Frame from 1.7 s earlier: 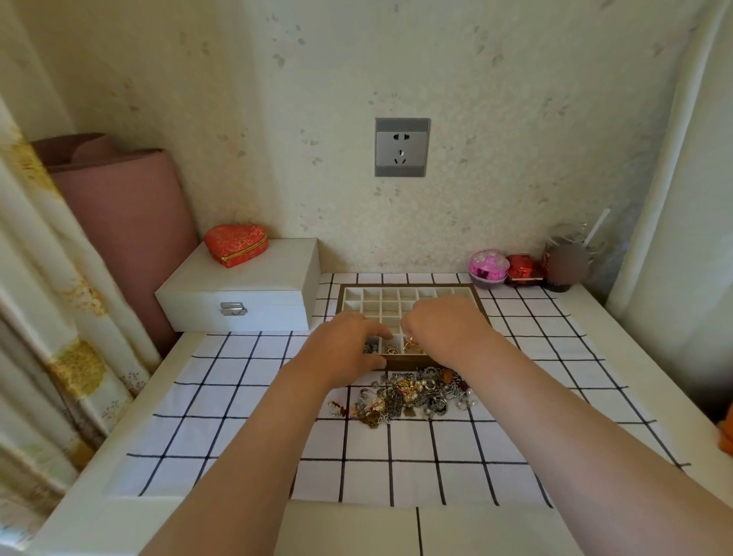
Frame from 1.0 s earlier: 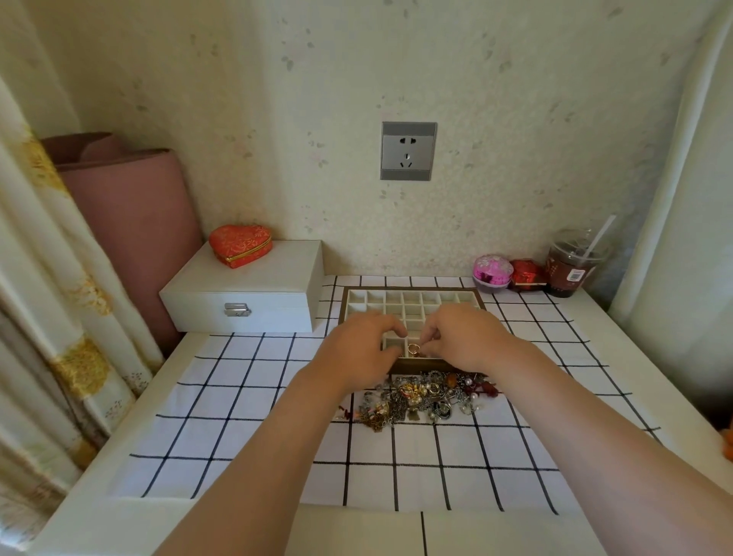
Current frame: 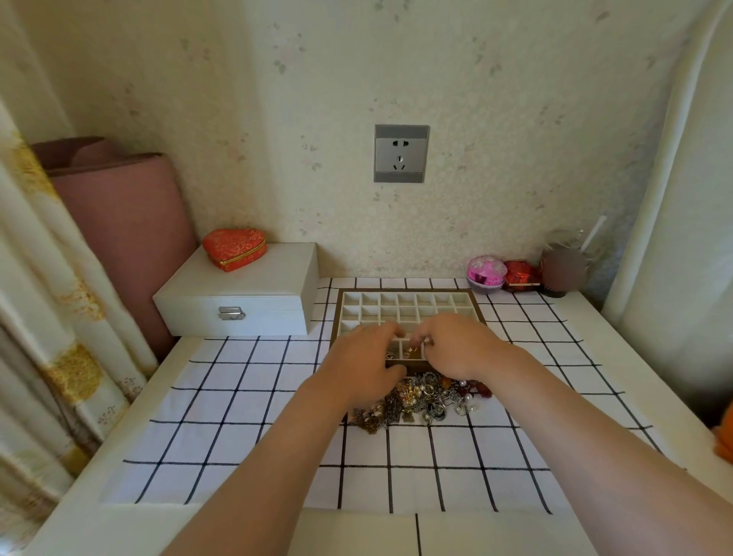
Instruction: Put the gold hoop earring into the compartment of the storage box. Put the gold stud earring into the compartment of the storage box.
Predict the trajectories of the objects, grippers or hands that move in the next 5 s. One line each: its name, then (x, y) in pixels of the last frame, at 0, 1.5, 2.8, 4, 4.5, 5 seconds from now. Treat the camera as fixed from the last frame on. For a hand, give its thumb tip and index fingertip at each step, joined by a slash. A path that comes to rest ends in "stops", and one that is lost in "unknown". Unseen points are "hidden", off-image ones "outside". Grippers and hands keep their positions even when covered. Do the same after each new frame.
small metal hoop earring: hidden hidden hidden (426, 387) (431, 361) (432, 372)
left hand: (407, 364)/(405, 328) (399, 352)/(403, 325) (392, 335)/(398, 333) (420, 388)/(430, 380) (431, 366)/(430, 352) (429, 375)/(431, 372)
right hand: (428, 346)/(404, 346) (412, 348)/(404, 353) (418, 341)/(422, 355) (431, 371)/(419, 379) (435, 363)/(433, 357) (436, 373)/(437, 380)

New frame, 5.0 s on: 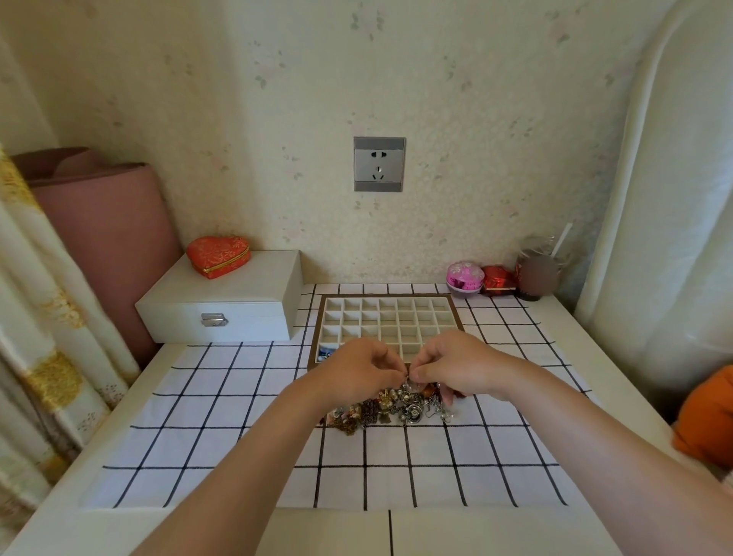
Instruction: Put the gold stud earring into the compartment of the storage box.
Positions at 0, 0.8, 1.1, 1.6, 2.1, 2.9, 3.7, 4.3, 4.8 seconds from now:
small metal hoop earring: (408, 374) (416, 329) (407, 349) (401, 355) hidden hidden hidden hidden hidden
gold stud earring: hidden hidden hidden hidden hidden hidden (385, 352) (380, 353) (409, 339)
left hand: (404, 377)/(407, 374) (400, 341)/(398, 334) (396, 368)/(399, 341) (383, 363)/(386, 341) (368, 360)/(370, 327) (357, 387)/(367, 381) (379, 345)/(380, 340) (371, 340)/(384, 343) (385, 326)/(390, 320)
right hand: (412, 375)/(412, 381) (416, 326)/(413, 328) (411, 346)/(407, 354) (407, 355)/(394, 358) (389, 361)/(379, 348) (377, 389)/(378, 395) (385, 346)/(381, 345) (390, 367)/(383, 360) (405, 331)/(409, 333)

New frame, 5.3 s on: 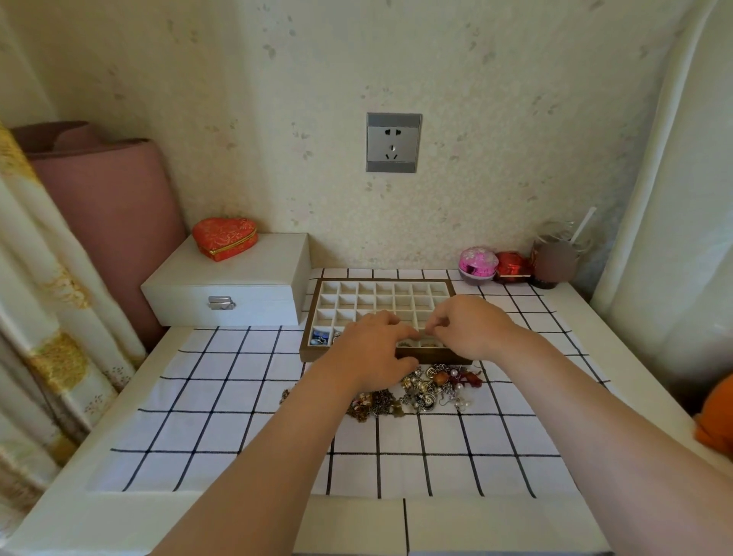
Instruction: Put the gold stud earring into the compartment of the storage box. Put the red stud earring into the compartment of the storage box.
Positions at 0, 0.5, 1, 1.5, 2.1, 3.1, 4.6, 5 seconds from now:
amber-red bead earring: (441, 378) (441, 378) (434, 375) (439, 329) (447, 313) (452, 337) (463, 312) (454, 327)
left hand: (419, 357)/(422, 328) (417, 349)/(424, 331) (429, 384)/(433, 370) (444, 341)/(440, 315) (432, 323)/(436, 317) (449, 354)/(452, 326) (459, 319)/(458, 317) (443, 337)/(449, 322)
right hand: (435, 328)/(424, 336) (445, 338)/(426, 338) (442, 381)/(432, 372) (443, 326)/(438, 324) (449, 309)/(448, 301) (463, 326)/(454, 342) (468, 308)/(466, 299) (456, 315)/(455, 307)

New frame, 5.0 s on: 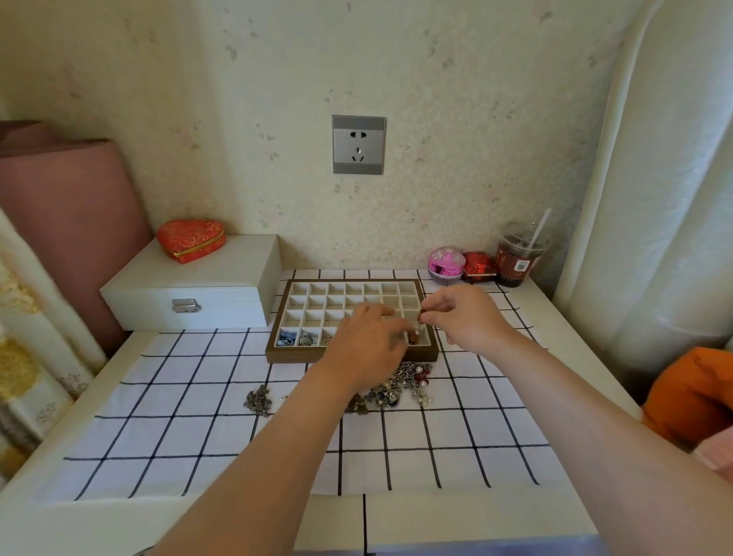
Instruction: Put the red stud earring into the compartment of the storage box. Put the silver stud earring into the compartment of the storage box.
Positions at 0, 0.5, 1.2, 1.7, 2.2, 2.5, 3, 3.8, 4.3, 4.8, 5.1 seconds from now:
red stud earring: (425, 369) (425, 369) (425, 369) (425, 369) (425, 369) (429, 370) (421, 368) (406, 353) (408, 342) (400, 310) (400, 305)
left hand: (406, 335)/(414, 321) (411, 348)/(413, 324) (409, 350)/(413, 323) (409, 346)/(413, 322) (408, 344)/(410, 319) (411, 370)/(420, 362) (405, 376)/(410, 364) (392, 361)/(399, 354) (405, 343)/(409, 329) (401, 305)/(402, 306) (393, 300)/(403, 297)
right hand: (420, 314)/(419, 306) (420, 326)/(413, 328) (430, 323)/(416, 325) (437, 328)/(419, 341) (432, 330)/(412, 332) (433, 362)/(412, 365) (421, 372)/(419, 369) (414, 354)/(411, 357) (408, 337)/(405, 339) (404, 313)/(399, 308) (406, 302)/(400, 299)

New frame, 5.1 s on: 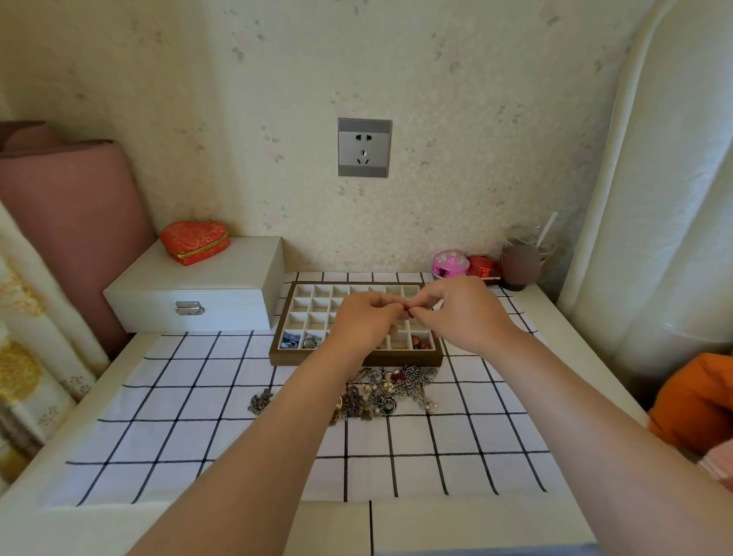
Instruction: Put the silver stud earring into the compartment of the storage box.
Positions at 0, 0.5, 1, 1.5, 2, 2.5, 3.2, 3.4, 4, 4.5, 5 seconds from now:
red stud earring: (407, 308) (415, 323) stops
red stud earring: (397, 376) (397, 376) (397, 376) (397, 376) (388, 376) (394, 328) (414, 322) stops
left hand: (399, 304)/(409, 301) (400, 337)/(398, 315) (389, 337)/(393, 316) (390, 362)/(400, 362) (383, 379)/(393, 366) (392, 324)/(393, 321) (412, 351)/(404, 317) (410, 349)/(404, 317) (406, 348)/(402, 317) (402, 371)/(409, 363) (398, 385)/(404, 374)
right hand: (412, 306)/(405, 303) (418, 317)/(414, 322) (418, 316)/(411, 326) (410, 356)/(396, 359) (391, 371)/(386, 372) (396, 321)/(394, 323) (421, 318)/(416, 321) (425, 323)/(417, 328) (441, 317)/(416, 316) (427, 365)/(412, 361) (421, 395)/(426, 391)

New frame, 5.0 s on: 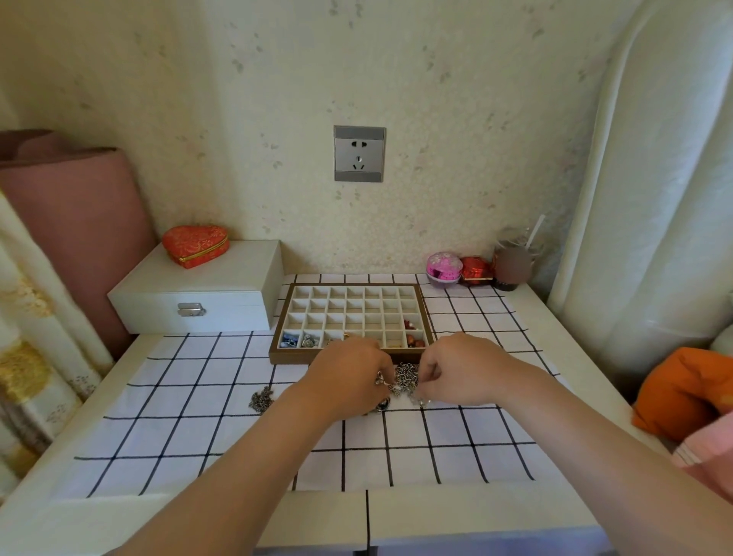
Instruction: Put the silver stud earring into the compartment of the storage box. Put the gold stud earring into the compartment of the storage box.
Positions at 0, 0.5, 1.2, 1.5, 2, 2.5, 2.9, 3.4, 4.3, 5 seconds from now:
silver stud earring: (421, 401) (418, 390) (390, 305) (374, 288) (389, 316) (386, 324) (388, 324) hidden hidden hidden
pale gold stud earring: hidden hidden hidden hidden hidden hidden hidden (359, 385) (359, 378) (375, 297)
left hand: (393, 381)/(400, 371) (407, 384)/(418, 371) (390, 312)/(390, 305) (383, 294)/(379, 292) (365, 322)/(371, 314) (359, 339)/(364, 326) (359, 336)/(363, 322) (359, 386)/(363, 381) (365, 390)/(371, 372) (371, 289)/(375, 299)
right hand: (415, 391)/(421, 387) (421, 393)/(418, 386) (390, 302)/(394, 299) (375, 291)/(377, 286) (388, 318)/(389, 319) (390, 322)/(392, 328) (397, 321)/(382, 323) (378, 385)/(361, 390) (365, 380)/(362, 380) (369, 308)/(367, 294)

